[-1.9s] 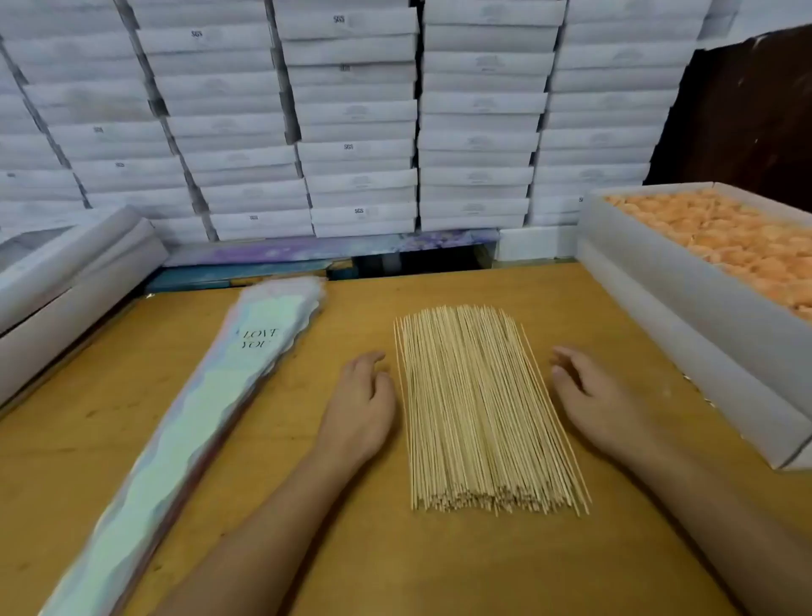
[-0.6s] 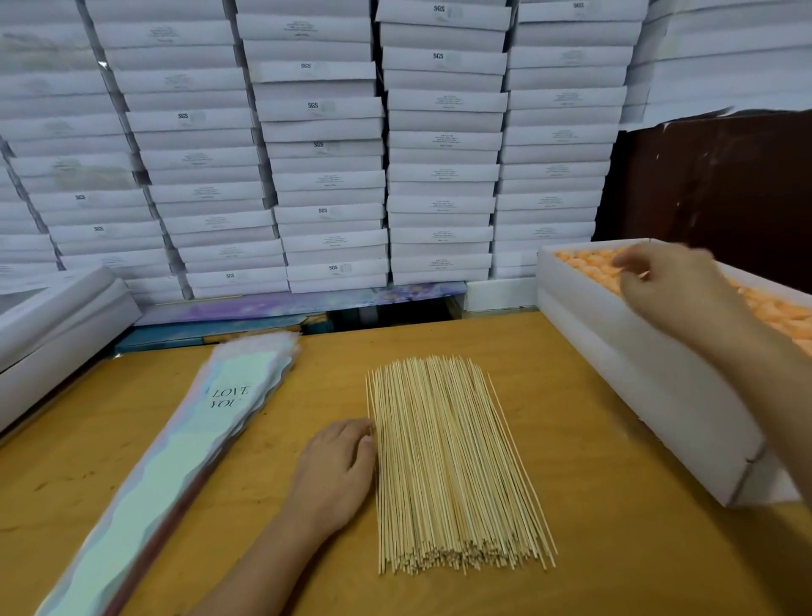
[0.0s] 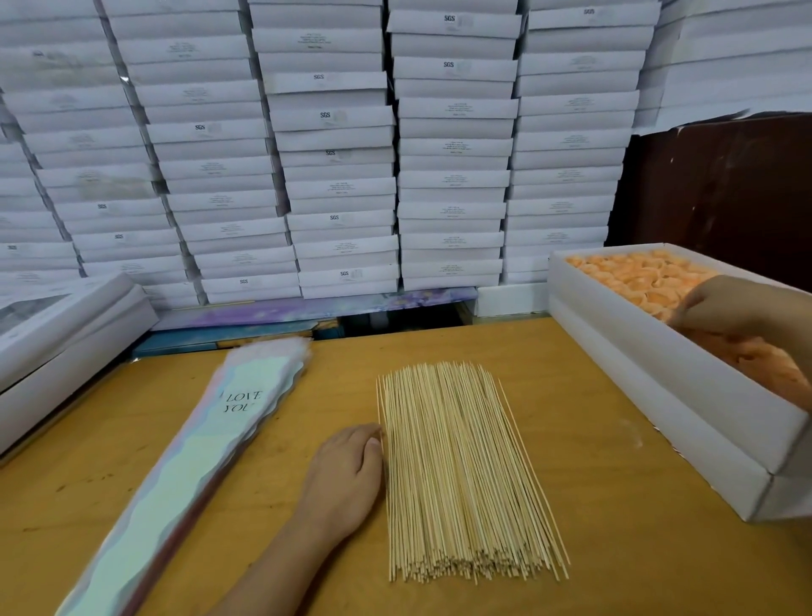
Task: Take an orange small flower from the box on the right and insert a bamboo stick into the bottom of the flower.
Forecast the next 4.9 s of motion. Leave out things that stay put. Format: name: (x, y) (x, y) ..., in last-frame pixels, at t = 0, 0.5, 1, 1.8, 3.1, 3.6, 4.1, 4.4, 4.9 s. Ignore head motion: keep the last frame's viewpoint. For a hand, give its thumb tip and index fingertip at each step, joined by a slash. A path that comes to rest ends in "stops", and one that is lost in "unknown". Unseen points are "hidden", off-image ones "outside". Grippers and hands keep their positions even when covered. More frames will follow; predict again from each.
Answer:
small orange flower: hidden hidden hidden (682, 282) (384, 431) (337, 414) stops
left hand: (371, 432)/(382, 416) (370, 430)/(382, 418) (369, 431)/(379, 433) (371, 432)/(382, 429) (395, 446)/(385, 412) (345, 423)/(351, 410) stops
right hand: (663, 326)/(683, 338) (686, 335)/(694, 338) (674, 330)/(688, 332) (697, 274)/(699, 272) (427, 410)/(419, 401) (531, 449)/(538, 457) (540, 452)/(541, 452) (519, 454)/(536, 459) (521, 462)/(538, 463)

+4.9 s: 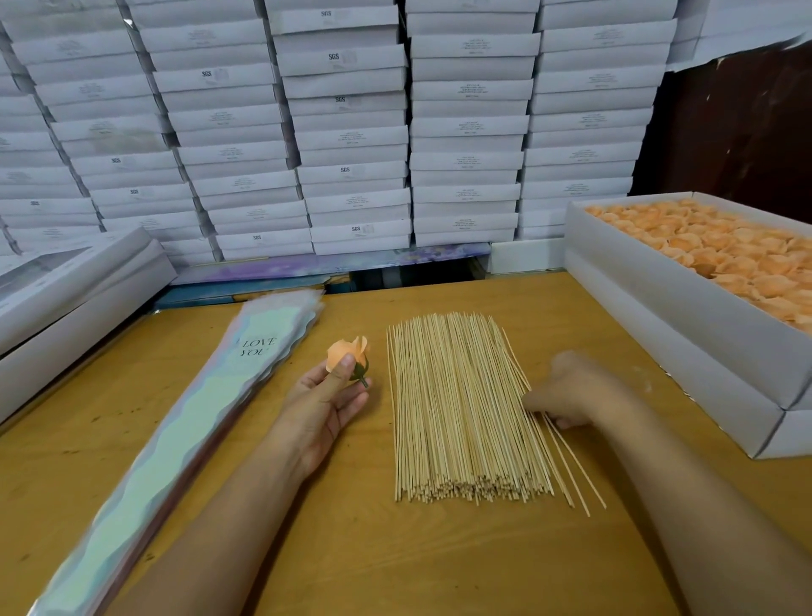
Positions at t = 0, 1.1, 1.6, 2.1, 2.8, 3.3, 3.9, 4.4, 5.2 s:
small orange flower: (348, 356) (320, 331) (323, 331) (322, 331) (324, 331) (323, 332) (323, 335) (321, 338) (311, 335)
thin bamboo stick: (548, 419) (470, 384) (471, 386) (471, 386) (470, 386) (469, 389) (463, 390) (462, 381) (458, 376)
left hand: (354, 360)/(359, 353) (321, 335)/(336, 330) (325, 336)/(341, 331) (326, 336)/(342, 333) (326, 336)/(340, 333) (328, 337)/(344, 334) (331, 338)/(341, 334) (334, 341)/(343, 336) (321, 337)/(332, 334)
right hand: (528, 403)/(544, 405) (472, 383)/(456, 376) (471, 384)/(456, 378) (471, 383)/(456, 378) (469, 384)/(456, 377) (468, 386)/(454, 378) (461, 385)/(454, 399) (458, 375)/(455, 396) (451, 373)/(454, 381)

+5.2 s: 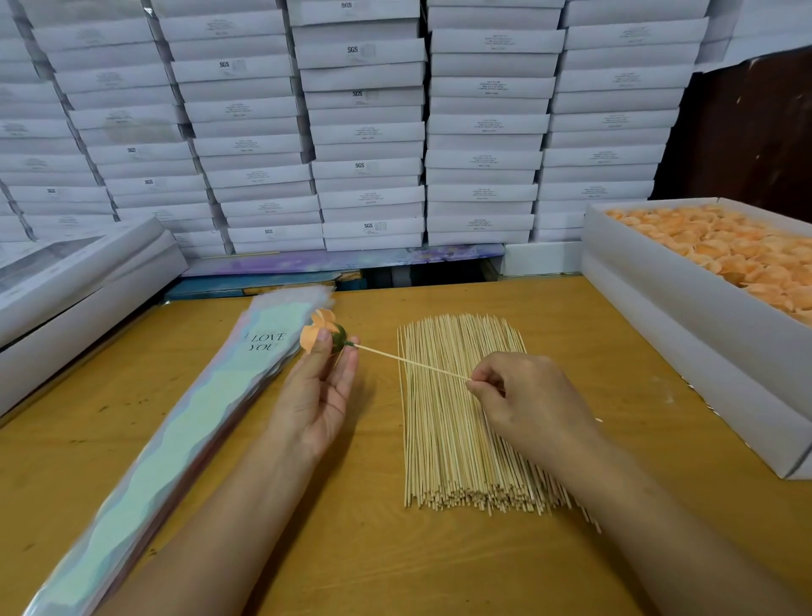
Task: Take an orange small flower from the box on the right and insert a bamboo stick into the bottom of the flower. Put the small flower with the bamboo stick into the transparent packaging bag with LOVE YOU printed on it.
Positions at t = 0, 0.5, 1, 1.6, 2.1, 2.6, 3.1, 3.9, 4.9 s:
small orange flower: (322, 331) (331, 337) (321, 334) (328, 334) (341, 334) (344, 338) (344, 335) (445, 237) (499, 260)
thin bamboo stick: (472, 380) (475, 381) (474, 375) (478, 383) (485, 381) (487, 387) (480, 392) (483, 398) (474, 397)
left hand: (332, 335)/(343, 331) (342, 341)/(351, 339) (332, 336)/(343, 335) (339, 338)/(348, 336) (352, 339)/(361, 333) (355, 343)/(366, 338) (354, 340)/(364, 333) (324, 325)/(352, 331) (276, 351)/(252, 333)
right hand: (466, 376)/(468, 384) (474, 374)/(474, 384) (473, 372)/(473, 379) (490, 380)/(487, 397) (471, 370)/(470, 382) (486, 384)/(472, 392) (464, 381)/(461, 391) (463, 369)/(459, 368) (469, 377)/(463, 365)

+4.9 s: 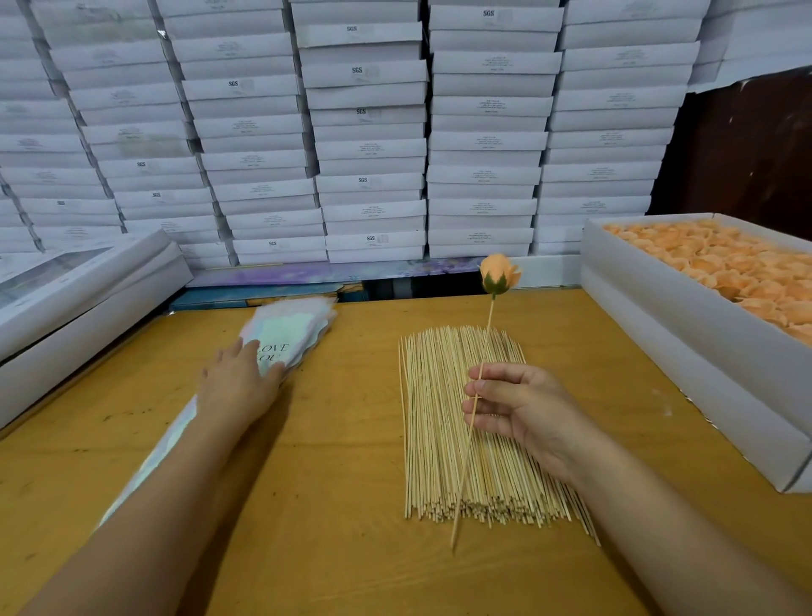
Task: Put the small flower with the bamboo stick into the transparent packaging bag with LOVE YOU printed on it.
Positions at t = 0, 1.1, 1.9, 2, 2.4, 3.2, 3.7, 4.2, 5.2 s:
small orange flower: (499, 274) (503, 266) (498, 266) (485, 271) (480, 258) (513, 278) (502, 268) (486, 267) (511, 282)
thin bamboo stick: (475, 409) (481, 405) (481, 409) (480, 416) (476, 421) (475, 419) (470, 429) (471, 440) (466, 432)
transparent LOVE YOU bag with pale green insert: (188, 417) (198, 407) (232, 434) (252, 439) (393, 461) (455, 475) (455, 485) (465, 483) (451, 482)
left hand: (279, 362)/(255, 343) (261, 371)/(238, 384) (269, 368)/(257, 368) (290, 361)/(280, 355) (414, 387)/(410, 378) (483, 543)/(494, 507) (408, 383)/(414, 395) (432, 371)/(442, 371) (430, 388)/(439, 393)
right hand: (469, 389)/(464, 376) (477, 381)/(471, 368) (475, 382)/(469, 370) (471, 385)/(463, 375) (466, 385)/(452, 371) (479, 385)/(468, 380) (468, 397)/(461, 390) (458, 405)/(457, 399) (466, 397)/(461, 398)

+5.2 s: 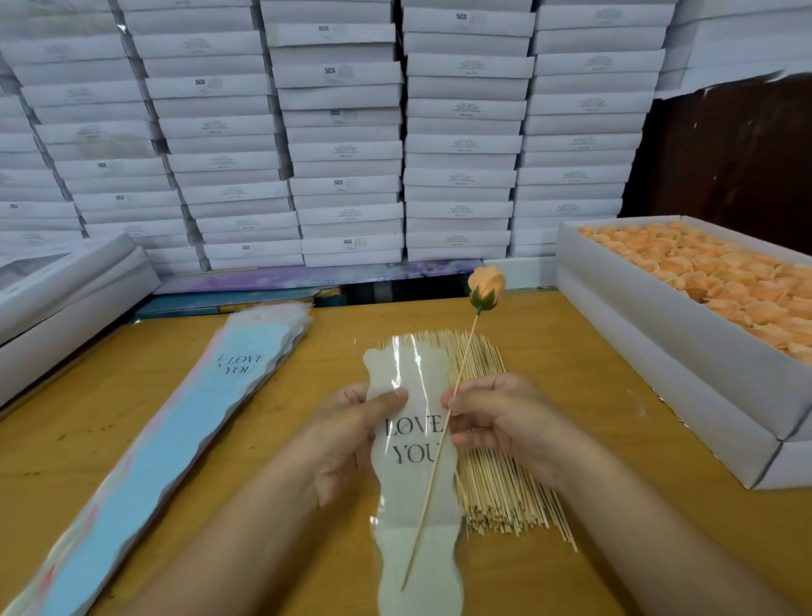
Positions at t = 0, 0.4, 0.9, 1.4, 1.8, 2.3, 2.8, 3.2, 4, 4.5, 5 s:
small orange flower: (486, 287) (478, 287) (490, 279) (488, 242) (496, 264) (462, 260) (542, 105) (491, 123) (439, 216) (448, 242) (432, 257)
thin bamboo stick: (443, 441) (445, 443) (457, 430) (488, 380) (485, 402) (481, 389) (492, 235) (461, 248) (423, 346) (428, 370) (411, 401)
transparent LOVE YOU bag with pale green insert: (416, 508) (408, 511) (395, 512) (390, 515) (390, 513) (389, 512) (390, 517) (389, 516) (393, 516) (385, 525) (380, 522)
left hand: (406, 396)/(415, 401) (407, 402)/(418, 406) (414, 411)/(410, 406) (425, 419)/(414, 409) (420, 418)/(410, 408) (418, 417)/(409, 406) (424, 421)/(413, 412) (422, 422)/(411, 412) (415, 415)/(409, 404) (421, 426)/(419, 413) (414, 417)/(407, 403)
right hand: (442, 405)/(437, 406) (443, 405)/(436, 408) (452, 392)/(444, 399) (480, 349)/(471, 340) (480, 357)/(466, 340) (471, 377)/(459, 351) (487, 240)/(488, 219) (458, 256)/(457, 237) (419, 326)/(416, 321) (430, 305)/(429, 309) (413, 332)/(411, 333)

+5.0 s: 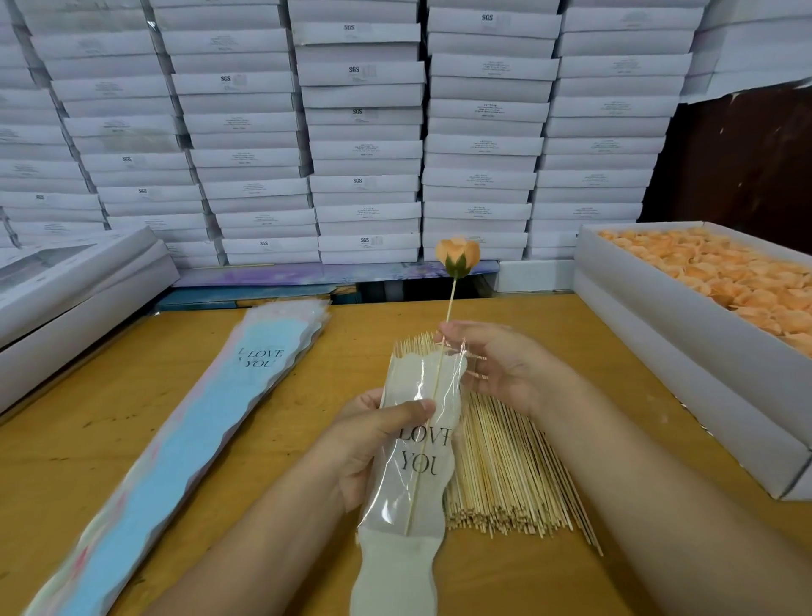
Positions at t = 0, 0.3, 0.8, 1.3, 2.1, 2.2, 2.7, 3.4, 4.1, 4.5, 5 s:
small orange flower: (458, 257) (476, 277) (460, 298) (462, 317) (437, 365) (437, 367) (429, 392) (430, 397) (448, 370) (424, 364) (426, 357)
thin bamboo stick: (433, 400) (441, 417) (434, 438) (434, 453) (410, 491) (411, 493) (408, 518) (419, 520) (449, 480) (425, 476) (426, 467)
transparent LOVE YOU bag with pale green insert: (403, 518) (409, 526) (406, 525) (407, 526) (399, 523) (398, 526) (394, 530) (407, 526) (430, 495) (426, 486) (425, 477)
left hand: (439, 415)/(429, 402) (450, 430)/(447, 415) (448, 425)/(444, 410) (450, 428)/(449, 414) (438, 405)/(438, 405) (433, 396)/(436, 397) (404, 379)/(435, 400) (401, 368)/(431, 389) (461, 437)/(453, 417) (447, 425)/(436, 407) (439, 434)/(443, 415)
right hand: (437, 331)/(434, 331) (453, 320)/(453, 325) (442, 336)/(442, 340) (455, 304)/(464, 290) (443, 333)/(436, 357) (439, 332)/(432, 356) (428, 344)/(424, 375) (425, 357)/(430, 365) (448, 348)/(444, 358) (433, 387)/(439, 381) (444, 382)/(446, 377)

